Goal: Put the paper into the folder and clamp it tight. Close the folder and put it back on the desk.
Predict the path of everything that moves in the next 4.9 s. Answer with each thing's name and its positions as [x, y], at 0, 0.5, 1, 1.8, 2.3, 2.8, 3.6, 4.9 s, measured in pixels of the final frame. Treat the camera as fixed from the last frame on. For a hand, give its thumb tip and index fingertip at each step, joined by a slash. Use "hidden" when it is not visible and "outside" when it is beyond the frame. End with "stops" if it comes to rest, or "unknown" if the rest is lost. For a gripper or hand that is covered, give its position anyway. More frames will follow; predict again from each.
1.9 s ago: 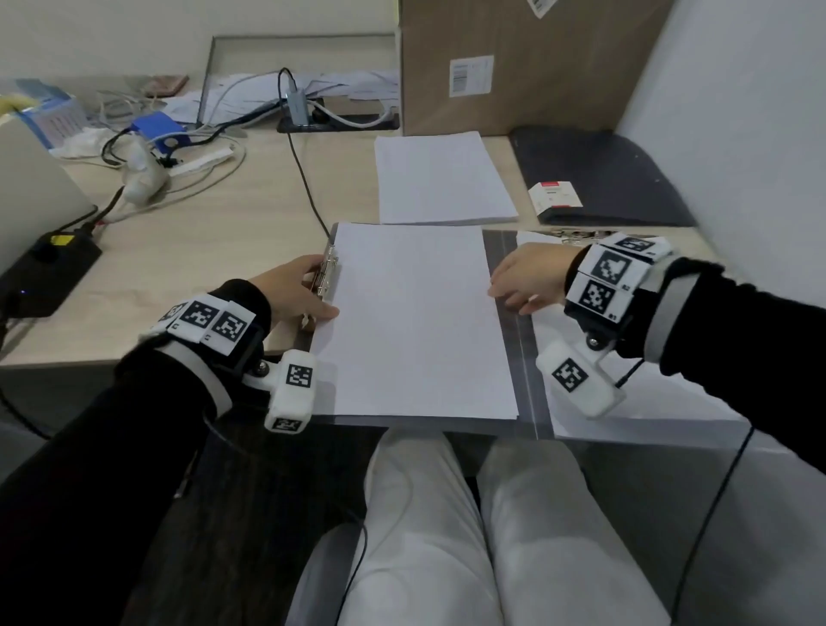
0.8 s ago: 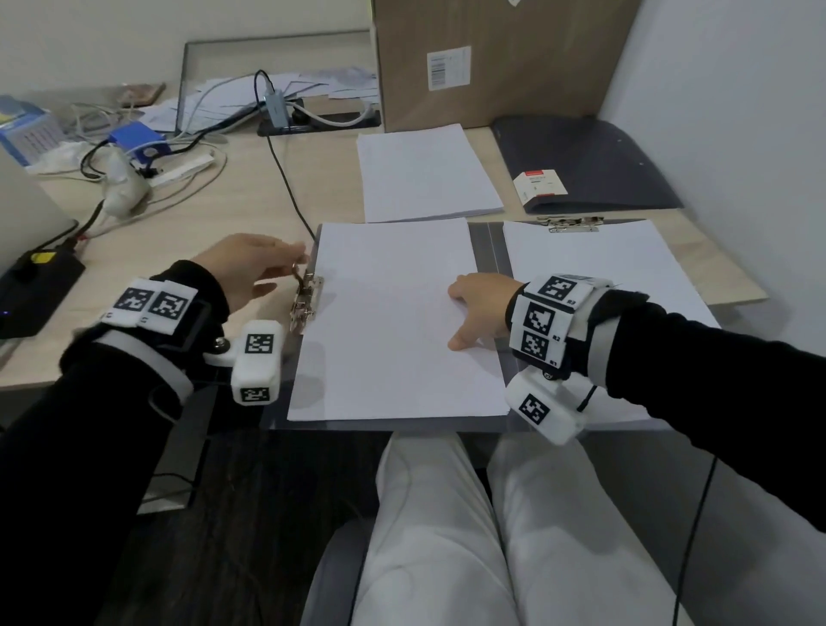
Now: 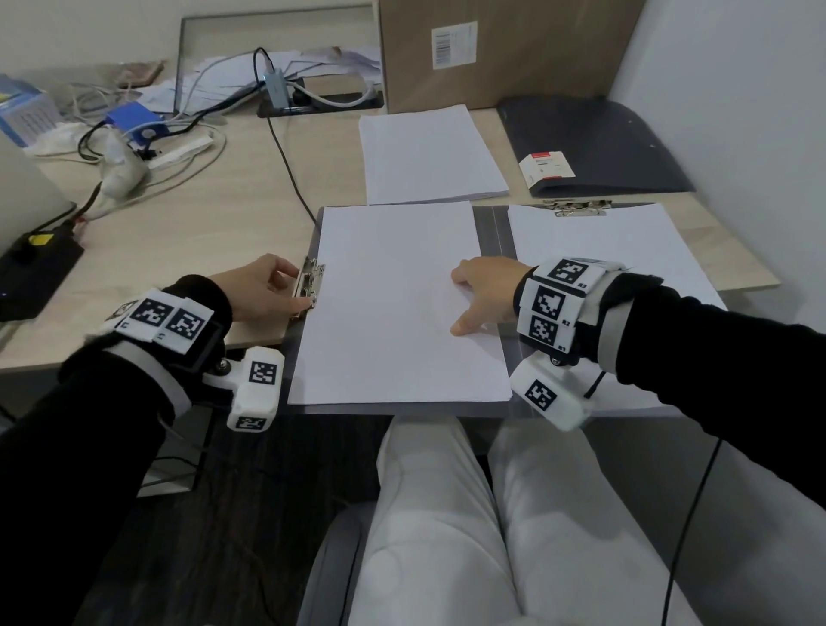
gray clip folder: [503, 307] [503, 307] [503, 307] [512, 295] [540, 303] [572, 263] [605, 274] [349, 149]
sheaf of white paper: [399, 301] [399, 301] [399, 301] [412, 270] [477, 253] hidden hidden hidden
left hand: [312, 300]/[295, 275] [309, 300]/[274, 288] [311, 295]/[287, 285] [324, 231]/[341, 212] [430, 172]/[465, 152] [756, 101]/[679, 126] [540, 309]/[530, 305] [296, 182]/[292, 175]
right hand: [449, 329]/[475, 302] [447, 327]/[462, 289] [447, 327]/[461, 284] [580, 234]/[568, 207] [642, 340]/[633, 296] [749, 341]/[747, 342] [733, 316]/[713, 289] [397, 156]/[390, 135]

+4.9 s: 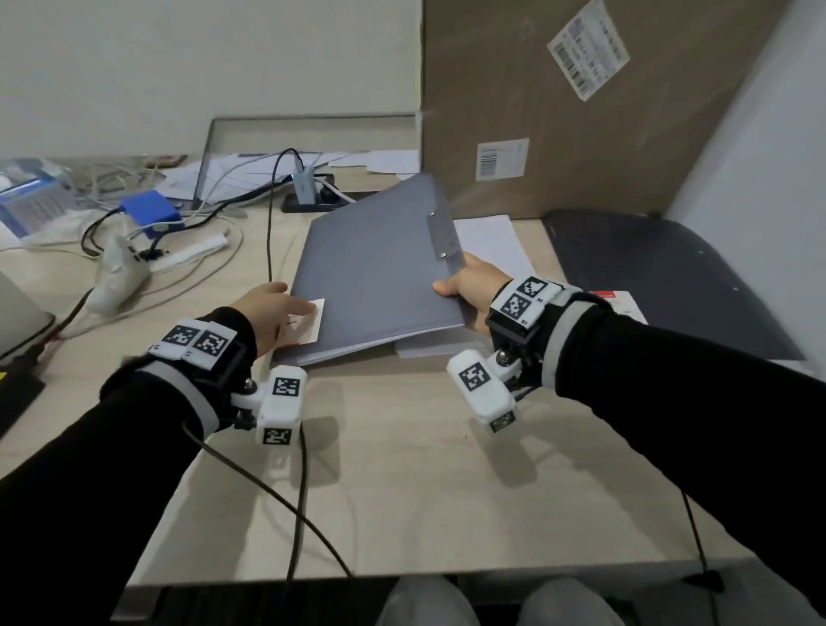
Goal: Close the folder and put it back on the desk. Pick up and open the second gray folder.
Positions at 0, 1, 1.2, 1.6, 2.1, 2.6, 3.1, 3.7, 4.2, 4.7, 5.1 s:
gray clip folder: [377, 271] [305, 283] [303, 284] [299, 283] stops
gray clip folder: [665, 278] [665, 278] [665, 278] [665, 278] [665, 278] [665, 278] [665, 278] [644, 279] [660, 266] [693, 239] [712, 293]
left hand: [311, 312]/[308, 298] [248, 314]/[243, 304] [246, 312]/[240, 300] [240, 310]/[235, 296] [242, 313]/[238, 297] [241, 312]/[234, 291] [335, 290]/[343, 278] [651, 355]/[622, 299] [670, 290]/[638, 292] [667, 280]/[652, 285] [678, 334]/[672, 365]
right hand: [433, 292]/[426, 264] [378, 295]/[378, 299] [371, 295]/[374, 289] [362, 310]/[370, 303] [354, 325]/[365, 321] [357, 317]/[365, 312] [517, 297]/[488, 296] [757, 364]/[740, 362] [765, 332]/[755, 355] [773, 279]/[737, 281] [815, 402]/[790, 338]

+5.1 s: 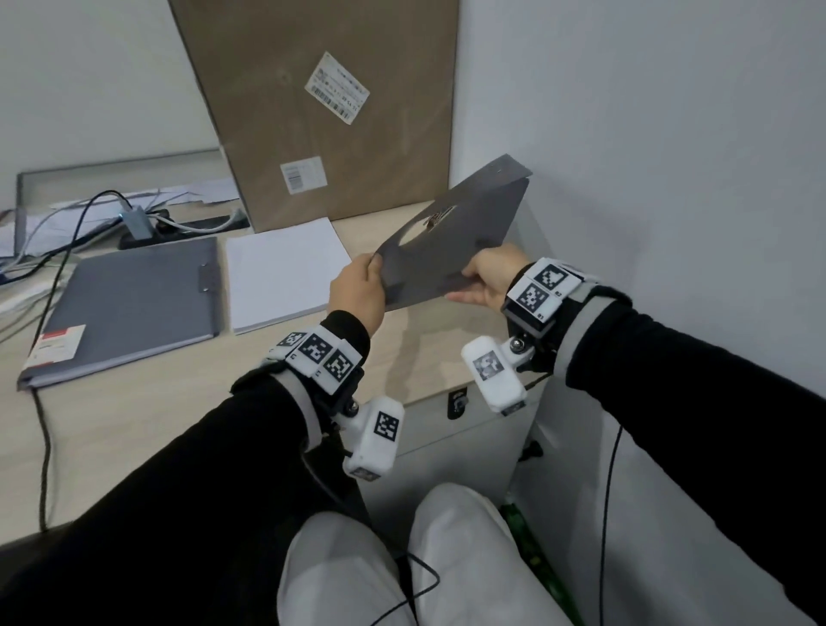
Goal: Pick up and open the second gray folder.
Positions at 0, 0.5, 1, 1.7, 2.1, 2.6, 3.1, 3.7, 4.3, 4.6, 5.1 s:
gray clip folder: [452, 239] [436, 248] [402, 299] [387, 348] [392, 362] [388, 395] [384, 416] stops
left hand: [371, 253]/[384, 275] [430, 234]/[418, 224] [249, 269]/[249, 247] [321, 340]/[319, 322] [459, 363]/[433, 315] [449, 409]/[437, 361] [418, 347]/[411, 327] [408, 343]/[388, 311] [401, 347]/[379, 302] stops
right hand: [468, 278]/[460, 248] [447, 301]/[440, 265] [498, 318]/[493, 292] [500, 359]/[496, 315] [500, 363]/[491, 326] [572, 318]/[585, 281] [449, 325]/[451, 294] [413, 330]/[404, 282] [392, 331]/[385, 294] [390, 334]/[383, 301] [390, 334]/[386, 303]

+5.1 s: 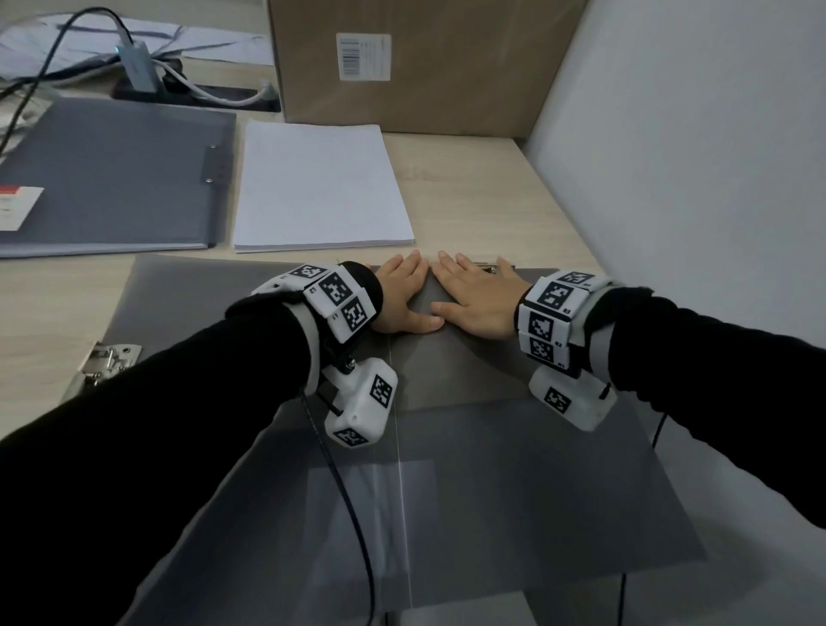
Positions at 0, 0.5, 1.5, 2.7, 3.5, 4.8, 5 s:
gray clip folder: [398, 413] [398, 413] [398, 413] [505, 405] [499, 399] stops
left hand: [441, 323]/[423, 259] [442, 321]/[417, 255] [442, 320]/[417, 254] [232, 372]/[232, 304] [236, 454]/[258, 340] [260, 332]/[239, 336] [256, 331]/[235, 341]
right hand: [432, 303]/[433, 260] [439, 306]/[432, 262] [539, 297]/[528, 251] [506, 419]/[509, 319] [349, 420]/[360, 312] [349, 419]/[358, 312] [346, 412]/[355, 313]

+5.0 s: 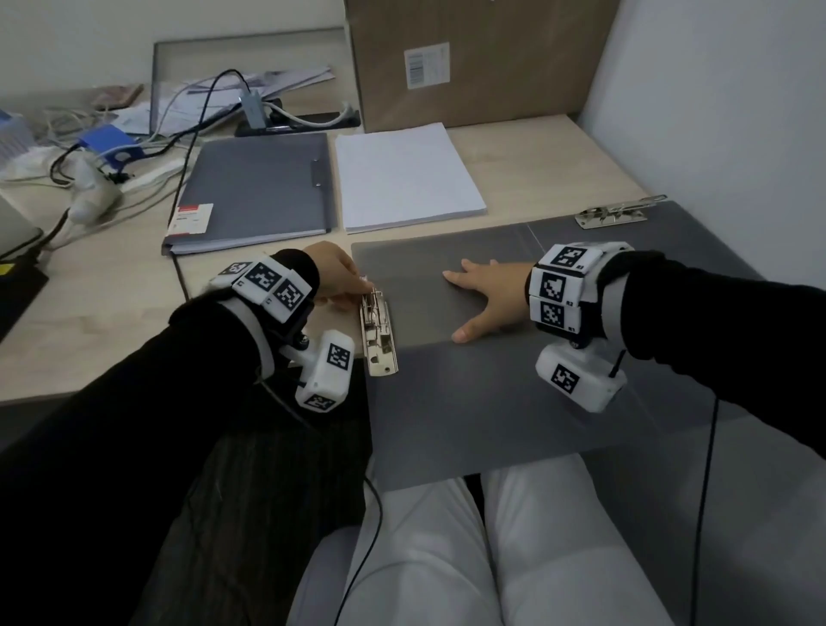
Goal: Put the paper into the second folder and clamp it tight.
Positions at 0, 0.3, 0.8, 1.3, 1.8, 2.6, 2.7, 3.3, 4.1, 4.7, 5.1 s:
sheaf of white paper: [405, 176] [405, 176] [405, 176] [407, 171] [405, 119] [487, 142] [478, 136] [488, 303] [457, 337] stops
left hand: [375, 284]/[361, 291] [370, 234]/[360, 247] [353, 192]/[354, 200] [354, 176]/[350, 183] [354, 167]/[358, 151] [440, 172]/[436, 160] [430, 168]/[423, 162] [366, 285]/[362, 265] [375, 290]/[391, 273] [355, 276]/[362, 273] [373, 288]/[357, 295]
right hand: [450, 337]/[447, 267] [451, 261]/[462, 225] [463, 212]/[470, 211] [451, 204]/[470, 210] [475, 161]/[489, 165] [545, 170]/[532, 154] [550, 169]/[539, 151] [560, 291]/[554, 278] [531, 303]/[528, 299] [528, 307]/[519, 294] [528, 308]/[515, 288]

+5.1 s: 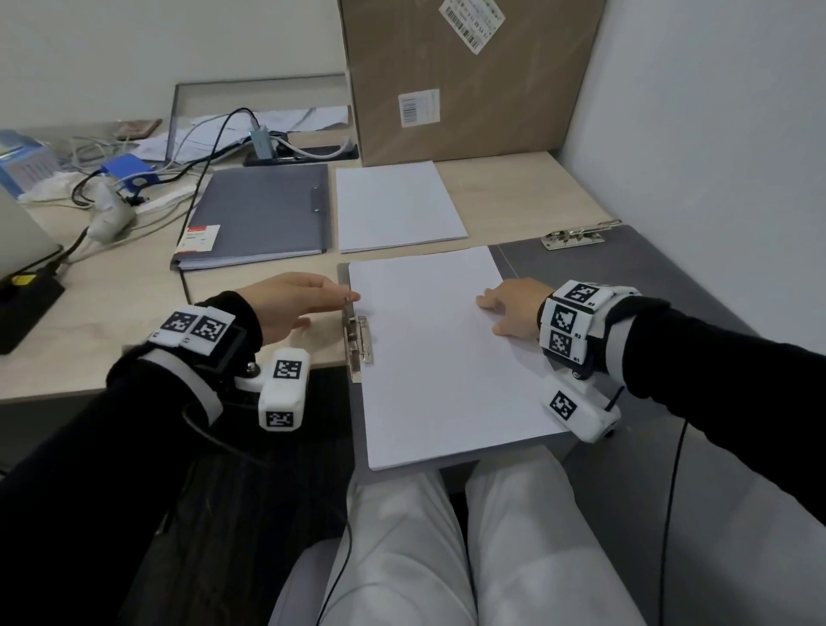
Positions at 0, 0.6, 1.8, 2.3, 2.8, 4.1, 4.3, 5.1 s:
gray clip folder: [542, 342] [542, 342] [542, 342] [542, 342] [542, 342] [471, 341] [474, 341] [480, 326]
sheaf of white paper: [445, 351] [447, 349] [458, 403] [458, 403] [458, 403] [401, 345] [399, 371] [393, 343]
sheaf of white paper: [395, 205] [395, 205] [397, 193] [392, 181] [459, 144] [556, 279] [560, 278] [574, 325]
left hand: [358, 300]/[343, 306] [361, 383]/[356, 303] unknown
right hand: [502, 322]/[492, 305] [497, 321]/[493, 302] [459, 247]/[452, 246] [447, 224]/[451, 238] [510, 165]/[499, 147] [618, 297]/[615, 292] [618, 296]/[609, 290] [653, 323]/[652, 318]

